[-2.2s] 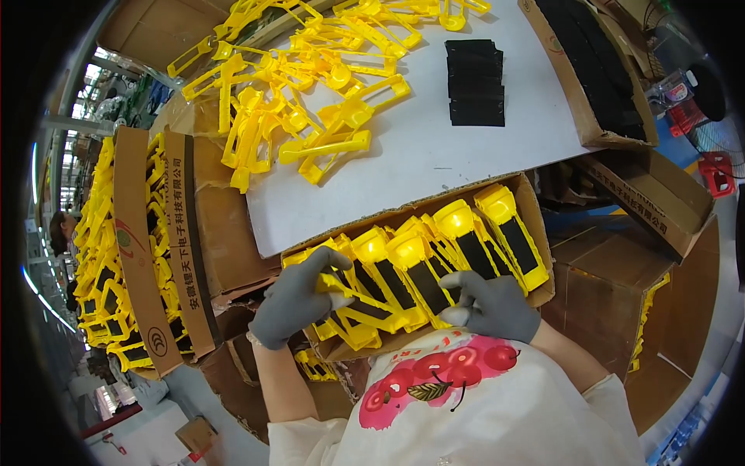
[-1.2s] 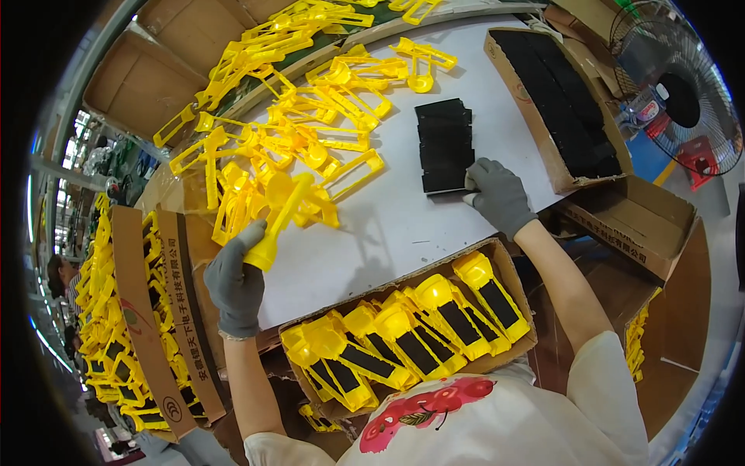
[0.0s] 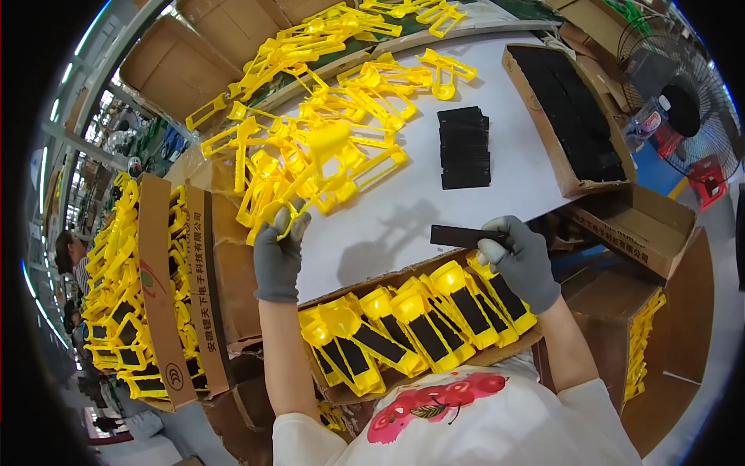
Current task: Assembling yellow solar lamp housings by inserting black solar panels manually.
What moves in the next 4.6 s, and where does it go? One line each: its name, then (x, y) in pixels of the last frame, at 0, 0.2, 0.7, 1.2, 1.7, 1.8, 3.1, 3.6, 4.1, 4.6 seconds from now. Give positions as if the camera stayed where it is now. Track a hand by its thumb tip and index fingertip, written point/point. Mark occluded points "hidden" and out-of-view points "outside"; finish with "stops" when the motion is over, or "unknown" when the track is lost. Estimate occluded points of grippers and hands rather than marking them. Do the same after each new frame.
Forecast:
yellow lamp housing: (305, 177) (295, 168) (422, 262) (442, 289) (453, 336) (446, 340) (427, 337) stops
yellow lamp housing: (326, 186) (348, 179) (364, 220) (364, 220) (364, 220) (364, 220) (365, 241) (416, 285) (435, 281) (429, 285)
black solar panel: (466, 236) (461, 244) (443, 273) (450, 297) hidden hidden (421, 341) stops
black solar panel: hidden hidden hidden hidden hidden (467, 182) (472, 199) (452, 279) (447, 305) (456, 303)
left hand: (278, 216)/(285, 202) (272, 211)/(282, 197) (386, 292)/(393, 277) (415, 309)/(419, 296) (426, 350)/(425, 337) (421, 351)/(415, 338) (339, 245)/(337, 233) (399, 300)/(404, 284) (410, 307)/(412, 285) (412, 312)/(410, 290)
right hand: (481, 249)/(483, 237) (477, 250)/(479, 238) (469, 271)/(467, 259) (462, 296)/(469, 284) (472, 341)/(477, 331) (464, 352)/(473, 341) (465, 196)/(463, 176) (465, 281)/(465, 266) (474, 293)/(467, 280) (472, 300)/(470, 286)

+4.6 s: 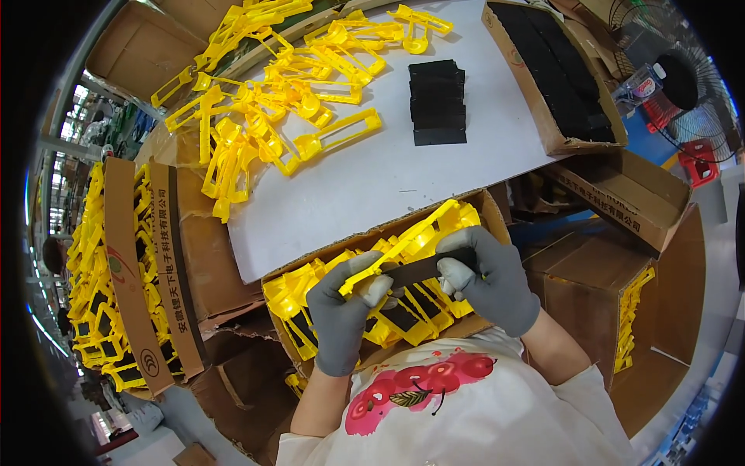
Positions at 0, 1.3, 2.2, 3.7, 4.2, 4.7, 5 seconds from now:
yellow lamp housing: (398, 248) (422, 306) (425, 288) stops
yellow lamp housing: (338, 134) (338, 134) (335, 138) (421, 279) (480, 253) stops
yellow lamp housing: hidden hidden hidden hidden hidden (320, 96) (345, 101)
black solar panel: (427, 268) hidden (430, 295) stops
black solar panel: hidden (444, 137) (435, 141) hidden (486, 266) (484, 259) (484, 259)
left hand: (378, 279)/(375, 254) (412, 308)/(406, 292) (308, 147)/(302, 137) (401, 292)/(400, 279) (469, 247)/(460, 203) (317, 113)/(307, 98) (344, 139)/(329, 112)
right hand: (444, 265)/(441, 249) (455, 315)/(466, 302) (436, 145)/(440, 133) (464, 272)/(491, 216) (495, 286)/(512, 273) (481, 174)/(480, 159) (458, 150)/(457, 134)

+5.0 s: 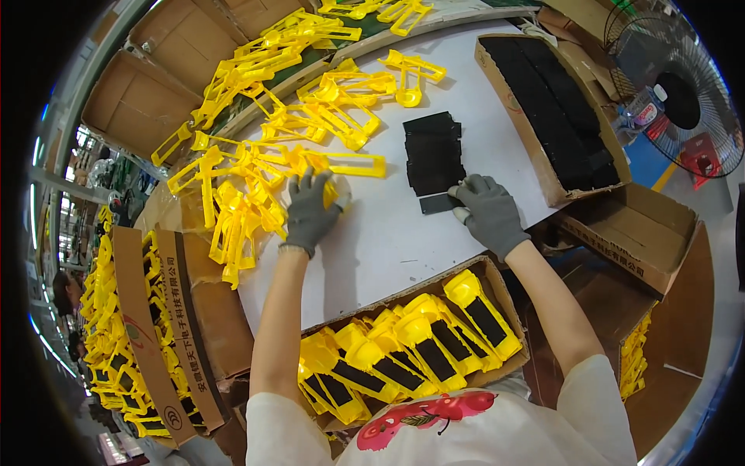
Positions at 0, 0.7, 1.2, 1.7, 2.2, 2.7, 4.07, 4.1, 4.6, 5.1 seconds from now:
yellow lamp housing: hidden (334, 233) (294, 214) (347, 264) (408, 308) (425, 318) (487, 322) (484, 318) (478, 325) (478, 325)
yellow lamp housing: (340, 164) (388, 244) (388, 244) (388, 244) (388, 244) (388, 244) (388, 244) (388, 244) (390, 240) (375, 240)
black solar panel: (442, 202) (448, 208) (439, 203) (456, 235) (425, 325) (437, 337) (490, 338) (486, 337) stops
left hand: (342, 203)/(325, 175) (344, 266)/(320, 271) (275, 253)/(279, 248) (328, 299)/(327, 278) (386, 332)/(391, 311) (396, 341)/(402, 322) (464, 327)/(450, 284) (467, 321)/(453, 278) (373, 228)/(360, 202) (346, 236)/(324, 199)
right hand: (456, 209)/(454, 192) (468, 220)/(469, 198) (434, 209)/(436, 194) (446, 220)/(453, 211) (453, 312)/(456, 297) (455, 326)/(465, 311) (494, 360)/(512, 340) (496, 359)/(514, 336) (462, 208)/(458, 191) (433, 206)/(430, 191)

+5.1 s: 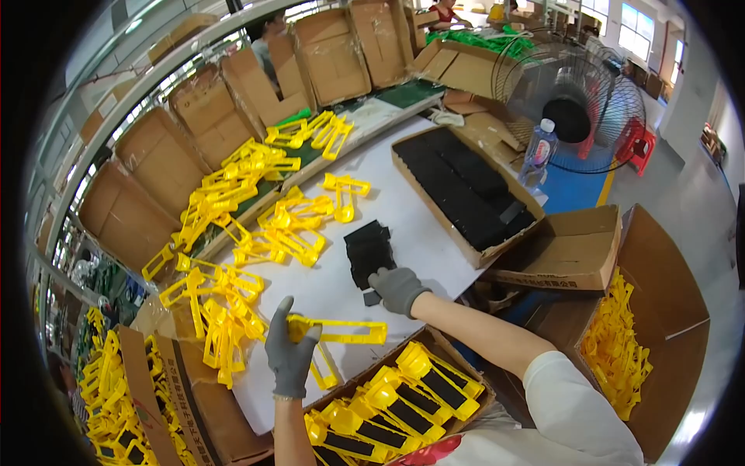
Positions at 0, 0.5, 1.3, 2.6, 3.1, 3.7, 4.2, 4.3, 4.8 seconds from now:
yellow lamp housing: (338, 331) (326, 363) (384, 370) (425, 407) (414, 401) stops
yellow lamp housing: (320, 363) (320, 363) (320, 363) (320, 363) (320, 363) (315, 351) (308, 347) (319, 350) (384, 376)
black solar panel: (384, 287) (382, 307) (395, 382) (432, 408) (418, 407) stops
black solar panel: (375, 298) (380, 296) (388, 293) (388, 293) (388, 293) (385, 296) (393, 307) (397, 316) (398, 380)
left hand: (315, 331)/(293, 305) (317, 391)/(314, 375) (364, 393)/(359, 382) (372, 408)/(369, 399) (380, 387)/(370, 364) (306, 340)/(304, 312) (289, 354)/(286, 348) (298, 370)/(299, 359) (365, 404)/(366, 387)
right hand: (383, 297)/(378, 286) (383, 313)/(387, 295) (405, 375)/(408, 363) (409, 398)/(411, 380) (439, 431)/(444, 401) (395, 293)/(390, 287) (395, 307)/(381, 279) (398, 315)/(389, 293) (416, 373)/(410, 363)

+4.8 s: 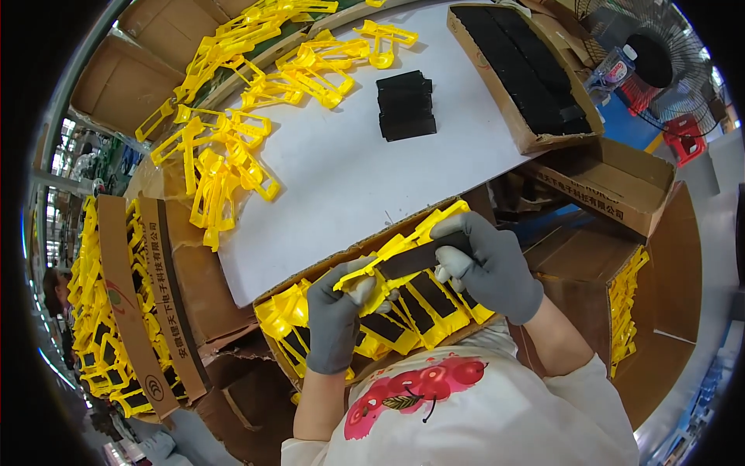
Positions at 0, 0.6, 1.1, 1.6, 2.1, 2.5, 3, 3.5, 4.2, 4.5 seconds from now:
yellow lamp housing: (398, 249) (407, 256) (409, 325) (370, 316) (367, 305) stops
yellow lamp housing: hidden hidden hidden hidden (255, 173) (310, 182) (335, 201) (303, 195) (381, 260) (379, 265)
yellow lamp housing: hidden hidden hidden hidden hidden (290, 177) (311, 189) stops
yellow lamp housing: hidden hidden hidden hidden hidden (248, 213) (280, 230) stops
yellow lamp housing: hidden hidden hidden hidden hidden (252, 244) (295, 254) stops
black solar panel: (419, 257) (423, 262) (396, 295) (373, 322) (375, 311) stops
black solar panel: hidden hidden hidden hidden hidden (407, 139) (412, 143) (450, 159) (399, 270) (394, 277)
left hand: (369, 283)/(374, 260) (384, 286)/(386, 266) (396, 331)/(395, 319) (353, 309)/(338, 260) (253, 164)/(231, 160) (307, 197)/(289, 176) (308, 190)/(299, 165) (273, 200)/(277, 196) (353, 291)/(356, 272) (360, 294)/(361, 274)
right hand: (443, 253)/(439, 237) (436, 259)/(441, 243) (446, 324)/(450, 309) (426, 359)/(425, 326) (433, 186)/(438, 175) (431, 152)/(430, 136) (411, 155)/(409, 141) (454, 144)/(461, 142) (419, 267)/(419, 250) (411, 275)/(416, 260)

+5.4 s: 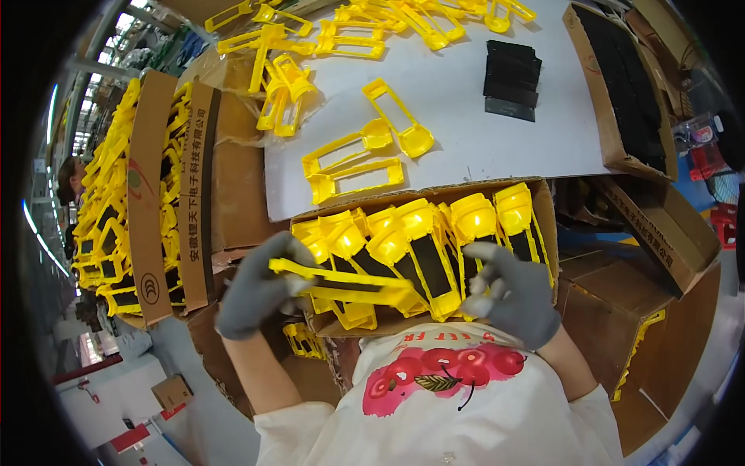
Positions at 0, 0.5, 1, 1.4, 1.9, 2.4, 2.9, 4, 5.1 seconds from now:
yellow lamp housing: (343, 283) (348, 261) hidden hidden hidden hidden hidden hidden hidden
black solar panel: (347, 285) (352, 267) hidden hidden hidden hidden hidden hidden hidden
cardboard tray of assembled yellow lamps: (425, 256) (425, 256) (415, 262) (370, 291) (287, 346) (270, 358) (302, 345) (336, 332) (317, 348)
left hand: (316, 283)/(314, 267) (298, 236)/(280, 207) (338, 337)/(343, 314) (329, 366)/(333, 332) (288, 399)/(288, 376) (288, 391)/(284, 385) (309, 381)/(305, 378) (338, 369)/(337, 369) (332, 314)/(331, 315)
right hand: (467, 299)/(476, 258) (564, 246)/(575, 220) (545, 179)/(517, 180) (514, 197)/(485, 192) (344, 273)/(339, 256) (289, 328)/(287, 303) (321, 344)/(297, 321) (334, 339)/(312, 312) (334, 342)/(310, 319)

